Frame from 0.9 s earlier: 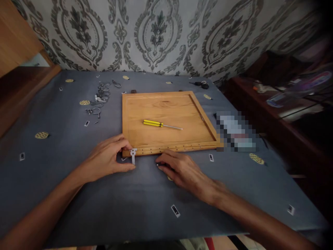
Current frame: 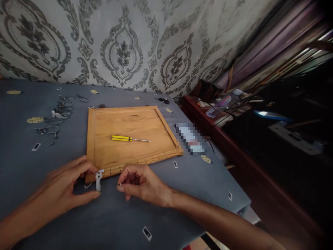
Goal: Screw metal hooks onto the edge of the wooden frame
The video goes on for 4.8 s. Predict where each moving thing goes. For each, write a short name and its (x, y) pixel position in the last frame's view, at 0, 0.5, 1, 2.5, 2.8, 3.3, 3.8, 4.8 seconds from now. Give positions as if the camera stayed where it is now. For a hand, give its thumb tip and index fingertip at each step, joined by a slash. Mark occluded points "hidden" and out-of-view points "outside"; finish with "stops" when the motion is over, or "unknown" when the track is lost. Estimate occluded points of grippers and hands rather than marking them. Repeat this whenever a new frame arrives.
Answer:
small screw: (120, 185) (111, 166) (97, 167) (92, 175) hidden hidden hidden (97, 173)
left hand: (97, 191)/(94, 179) (96, 188)/(92, 177) (97, 189)/(91, 179) (97, 189)/(86, 182) (98, 190)/(90, 180) stops
right hand: (111, 192)/(120, 188) (108, 168)/(113, 164) (93, 169)/(100, 169) (97, 173)/(92, 175) (103, 171)/(98, 171) (100, 181)/(97, 180) (102, 187)/(102, 187) (99, 172)/(99, 175)

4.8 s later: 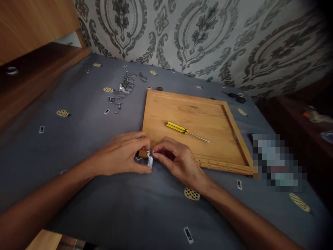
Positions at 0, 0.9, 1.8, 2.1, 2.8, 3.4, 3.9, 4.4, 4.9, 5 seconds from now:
yellow and black screwdriver: (186, 131) (186, 131) (186, 131) (178, 128) (186, 132) (179, 136) (175, 138) (159, 135) stops
right hand: (153, 152)/(152, 155) (151, 150)/(151, 153) (160, 144)/(158, 147) (177, 129)/(173, 124) (183, 125)/(188, 131) (175, 133)/(180, 136) (160, 141)/(176, 132) (145, 138)/(165, 133) (149, 137)/(158, 132) (148, 138)/(162, 130)

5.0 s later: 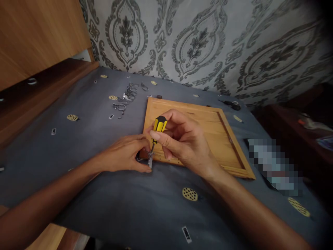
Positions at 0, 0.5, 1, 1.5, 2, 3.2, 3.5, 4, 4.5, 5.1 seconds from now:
yellow and black screwdriver: (157, 133) (159, 135) (162, 135) (169, 133) (167, 134) (170, 136) stops
right hand: (148, 135)/(160, 131) (150, 134)/(156, 131) (154, 133)/(153, 135) (162, 127)/(158, 128) (159, 130)/(161, 134) (153, 133)/(171, 127) (153, 133)/(161, 126) (159, 132)/(158, 128) (154, 138)/(165, 130) (157, 134)/(156, 123)

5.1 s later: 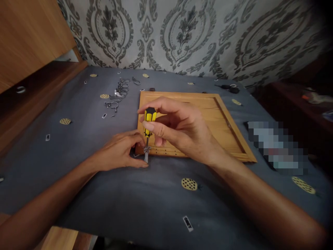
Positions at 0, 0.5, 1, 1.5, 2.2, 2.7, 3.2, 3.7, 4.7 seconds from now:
yellow and black screwdriver: (149, 126) (150, 127) (152, 127) (152, 127) (158, 122) (158, 122) stops
right hand: (141, 127)/(140, 116) (141, 130)/(144, 119) (139, 133)/(152, 122) (138, 132)/(155, 120) (148, 119)/(158, 115) (148, 114)/(156, 111) (144, 118)/(155, 114) (143, 126)/(160, 121) (146, 119)/(165, 118)

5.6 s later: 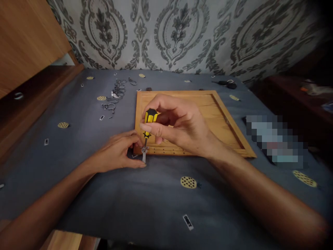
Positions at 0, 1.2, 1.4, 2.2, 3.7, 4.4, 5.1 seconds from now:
right hand: (136, 133)/(150, 125) (136, 126)/(157, 124) (135, 126)/(155, 124) (141, 131)/(145, 126) (142, 131)/(141, 122) (140, 136)/(146, 128) (137, 140)/(151, 130)

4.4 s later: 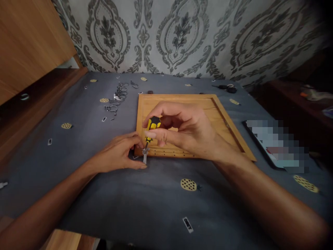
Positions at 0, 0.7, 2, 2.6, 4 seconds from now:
right hand: (142, 137)/(148, 130) (140, 141)/(153, 131) (144, 138)/(146, 128) (145, 138)/(140, 128) (148, 162)/(152, 133)

